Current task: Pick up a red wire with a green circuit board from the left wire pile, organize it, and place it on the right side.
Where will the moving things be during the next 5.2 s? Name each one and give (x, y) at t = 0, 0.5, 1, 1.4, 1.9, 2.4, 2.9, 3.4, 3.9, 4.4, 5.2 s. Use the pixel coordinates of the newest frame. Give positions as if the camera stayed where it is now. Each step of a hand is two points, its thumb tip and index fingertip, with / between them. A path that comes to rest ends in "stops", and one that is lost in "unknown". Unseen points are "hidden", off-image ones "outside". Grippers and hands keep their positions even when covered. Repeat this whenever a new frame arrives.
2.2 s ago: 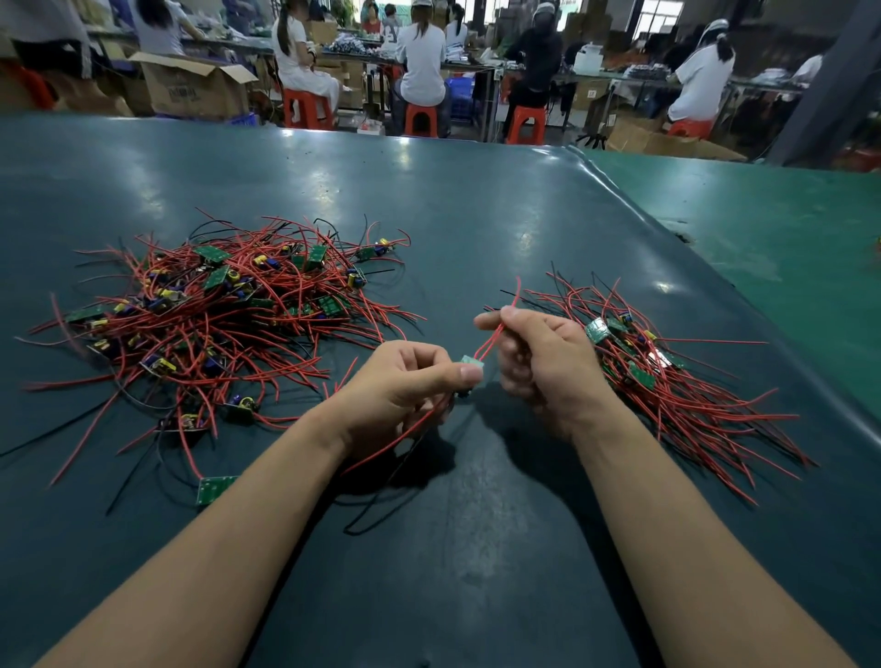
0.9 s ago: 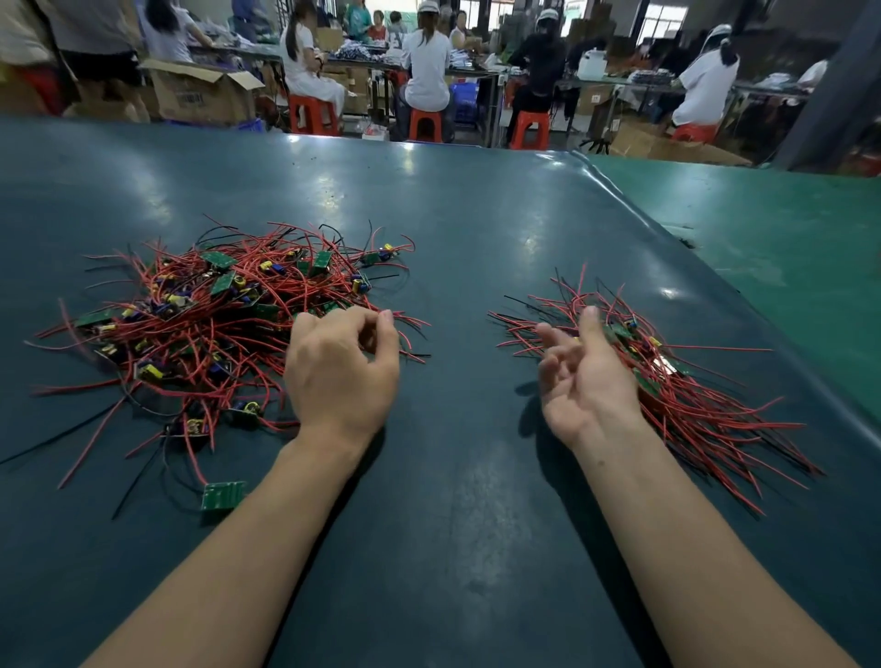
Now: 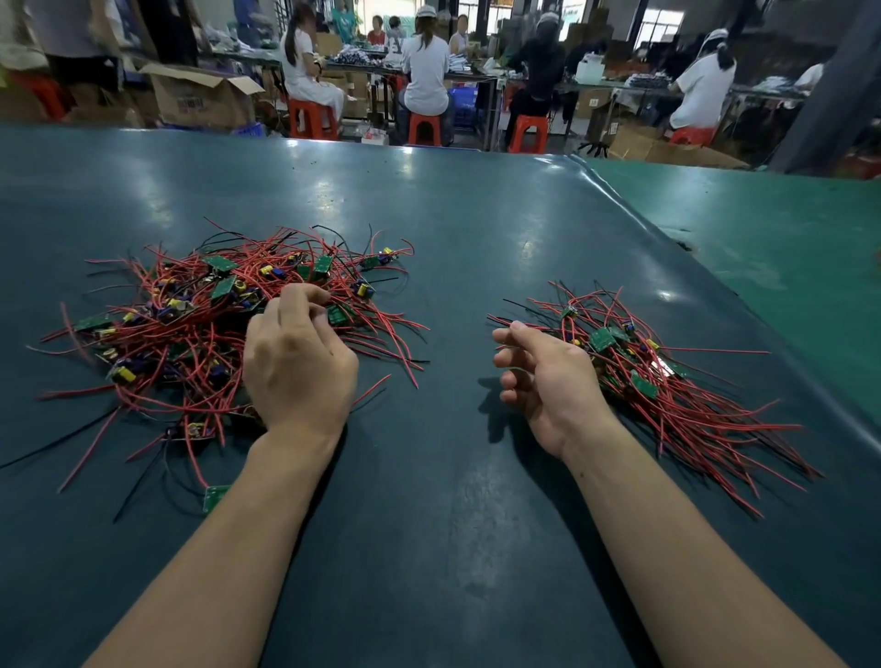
green circuit board with red wires: hidden hidden hidden (279, 311) (303, 278) (442, 295) (471, 370) (450, 356) (451, 328) (446, 331) (466, 342)
left hand: (313, 319)/(313, 299) (272, 353)/(253, 315) (283, 328)/(260, 323) (279, 316)/(264, 304) (311, 284)/(286, 266) (440, 315)/(432, 290) (436, 341)/(447, 333) (472, 352)/(451, 380) (444, 324)/(451, 345) (439, 323)/(440, 345) (459, 335)/(453, 361)
right hand: (508, 322)/(491, 336) (505, 327)/(488, 339) (504, 327)/(487, 340) (505, 326)/(488, 339) (504, 326)/(487, 340) (449, 348)/(434, 339) (466, 341)/(457, 335) (470, 339)/(465, 335) (491, 317)/(495, 323) (461, 337)/(469, 350) (474, 331)/(467, 339)

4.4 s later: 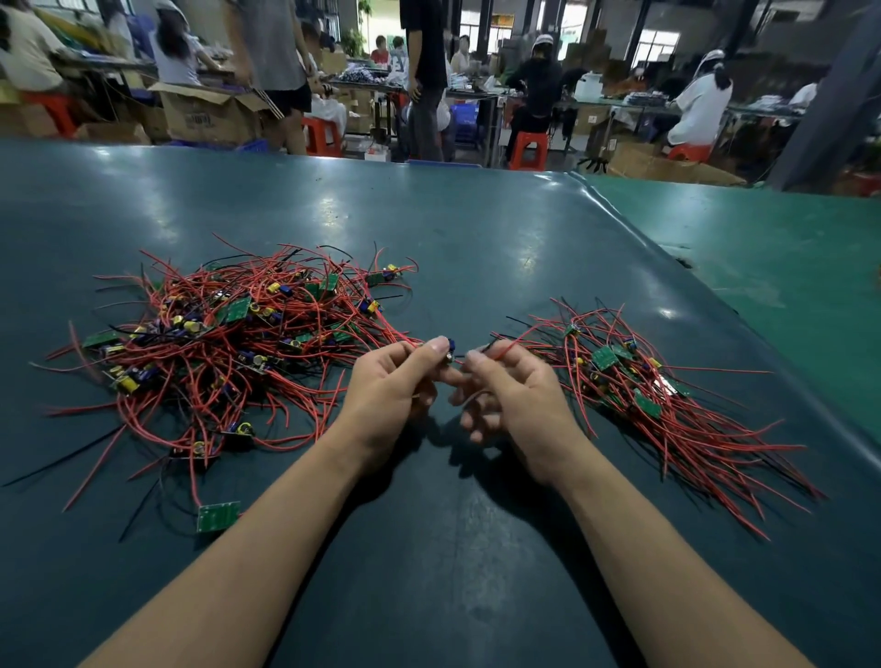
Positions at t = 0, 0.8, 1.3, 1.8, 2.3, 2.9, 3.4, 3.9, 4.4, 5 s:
green circuit board with red wires: (449, 350) (468, 361) (457, 352) (455, 357) (446, 344) (413, 347) (471, 368) (479, 377) (484, 392) (460, 374)
left hand: (442, 342)/(443, 363) (462, 354)/(456, 380) (456, 348)/(450, 374) (455, 352)/(453, 381) (442, 337)/(441, 360) (425, 315)/(396, 352) (465, 343)/(473, 375) (478, 369)/(450, 399) (493, 393)/(462, 409) (470, 362)/(471, 364)
right hand: (464, 356)/(472, 368) (476, 349)/(470, 358) (540, 324)/(526, 335) (562, 335)/(558, 315) (578, 332)/(570, 331) (501, 336)/(486, 354) (487, 343)/(464, 346) (481, 347)/(467, 363) (568, 320)/(551, 328) (471, 346)/(476, 407)

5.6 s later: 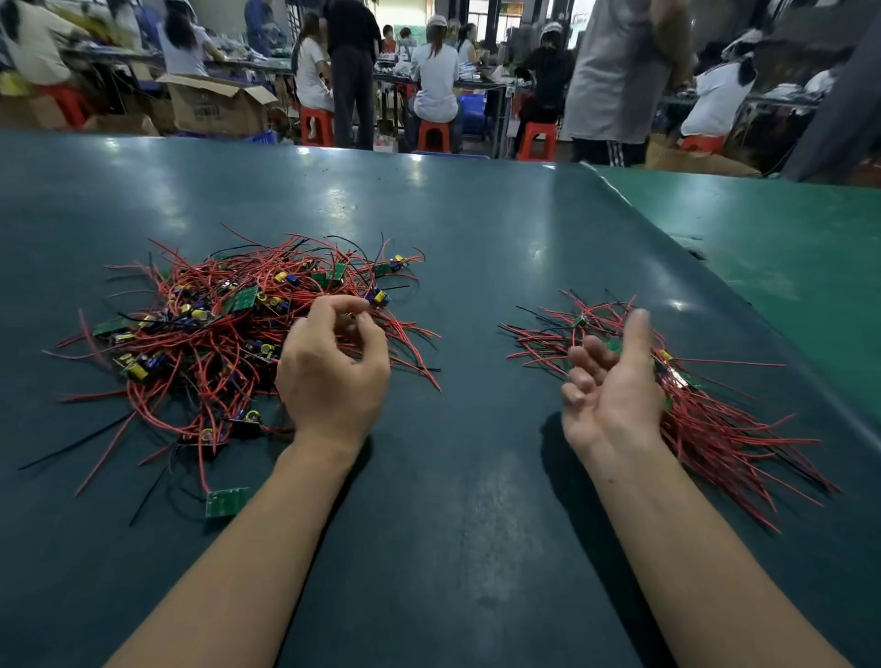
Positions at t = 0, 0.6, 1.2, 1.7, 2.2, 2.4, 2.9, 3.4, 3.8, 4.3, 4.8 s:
green circuit board with red wires: hidden hidden hidden hidden (377, 305) (432, 338) (468, 383) (472, 387) (468, 398) (466, 411) (457, 374)
left hand: (363, 316)/(363, 311) (299, 364)/(263, 325) (315, 378)/(292, 348) (321, 362)/(286, 357) (396, 305)/(369, 298) (447, 336)/(407, 308) (470, 374)/(480, 359) (477, 378)/(483, 375) (475, 388)/(488, 391) (480, 410)/(496, 412) (466, 365)/(480, 367)
right hand: (637, 310)/(585, 342) (577, 315)/(551, 341) (571, 317)/(551, 341) (565, 322)/(548, 342) (525, 330)/(512, 347) (458, 368)/(447, 370) (472, 347)/(479, 373) (482, 351)/(462, 359) (514, 330)/(502, 327) (546, 317)/(559, 329) (495, 328)/(470, 344)

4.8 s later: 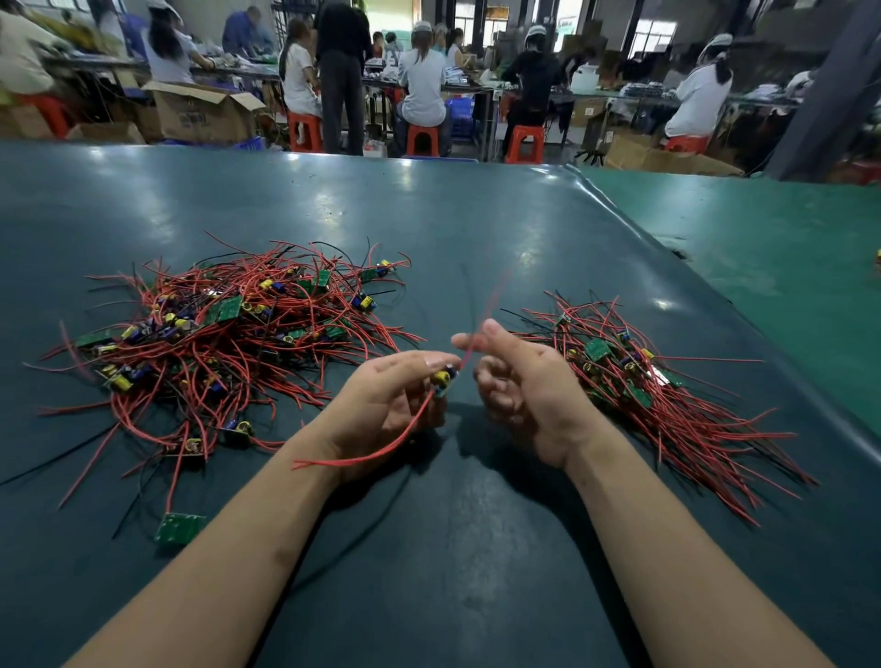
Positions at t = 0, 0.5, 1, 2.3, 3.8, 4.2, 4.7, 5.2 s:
green circuit board with red wires: (442, 377) (451, 394) (446, 409) (446, 349) (468, 366) (466, 361) (436, 351) (524, 318)
left hand: (450, 368)/(464, 369) (461, 372)/(468, 380) (467, 389)/(465, 402) (462, 366)/(441, 333) (483, 384)/(465, 366) (474, 373)/(459, 355) (431, 324)/(429, 364) (412, 317)/(423, 359)
right hand: (479, 330)/(455, 346) (466, 356)/(448, 358) (469, 347)/(456, 360) (466, 340)/(469, 354) (580, 308)/(572, 308) (630, 306)/(586, 322) (431, 370)/(437, 363) (541, 316)/(507, 350)

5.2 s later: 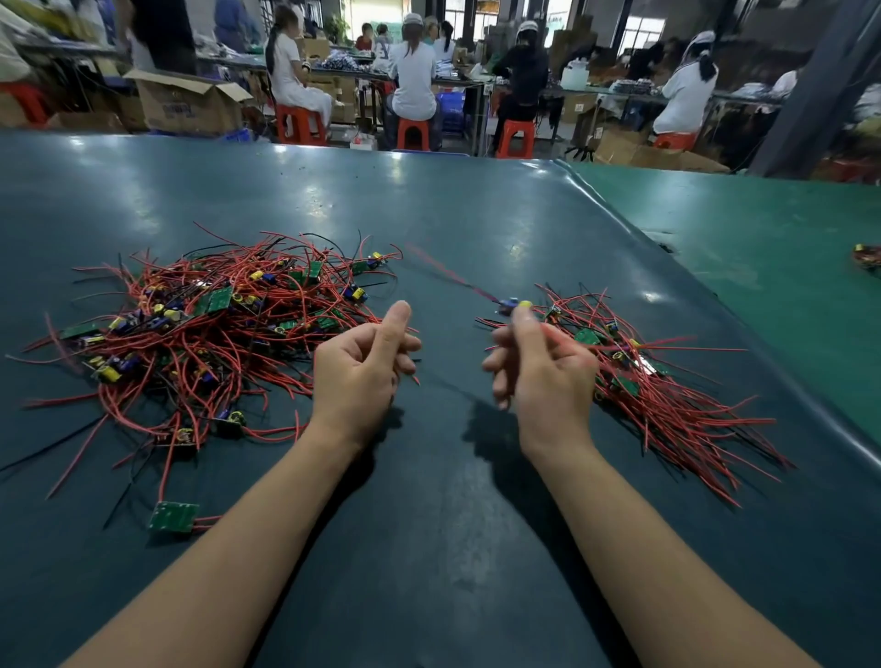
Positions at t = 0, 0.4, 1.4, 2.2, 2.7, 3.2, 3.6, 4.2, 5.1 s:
green circuit board with red wires: (515, 307) (569, 333) stops
green circuit board with red wires: hidden hidden hidden (473, 328) (423, 326) (440, 329) (433, 327) (440, 332) (442, 341)
left hand: (404, 307)/(415, 348) (296, 338)/(268, 316) (467, 369)/(461, 370) (475, 367)/(467, 385) (419, 339)/(418, 322) (436, 343)/(434, 327) (444, 347)/(426, 335) (423, 340)/(420, 332) (422, 325)/(408, 333)
right hand: (532, 306)/(498, 340) (504, 308)/(461, 369) (454, 378)/(436, 343) (483, 335)/(481, 324) (479, 335)/(487, 331) (446, 346)/(442, 326) (439, 358)/(438, 312) (466, 323)/(458, 334) (465, 327)/(466, 334)

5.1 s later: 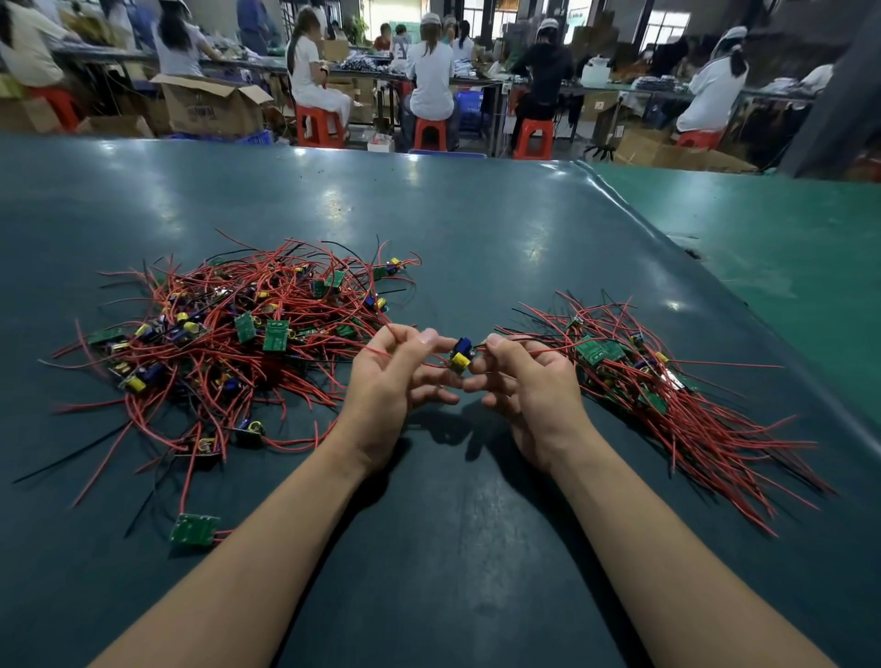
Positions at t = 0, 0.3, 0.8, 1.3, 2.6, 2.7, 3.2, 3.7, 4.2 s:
green circuit board with red wires: (461, 354) (456, 353) (462, 358) (454, 370) (453, 365) (445, 366) (418, 323) (463, 375) (464, 385)
left hand: (442, 338)/(426, 346) (452, 351)/(452, 345) (467, 365)/(461, 358) (455, 377)/(429, 374) (453, 367)/(443, 371) (443, 371)/(431, 369) (408, 321)/(425, 315) (473, 360)/(462, 378) (474, 371)/(474, 386)
right hand: (485, 339)/(486, 347) (468, 348)/(469, 344) (475, 341)/(472, 357) (534, 326)/(521, 332) (490, 341)/(479, 347) (514, 332)/(505, 339) (525, 340)/(522, 337) (467, 345)/(443, 368) (472, 352)/(445, 346)

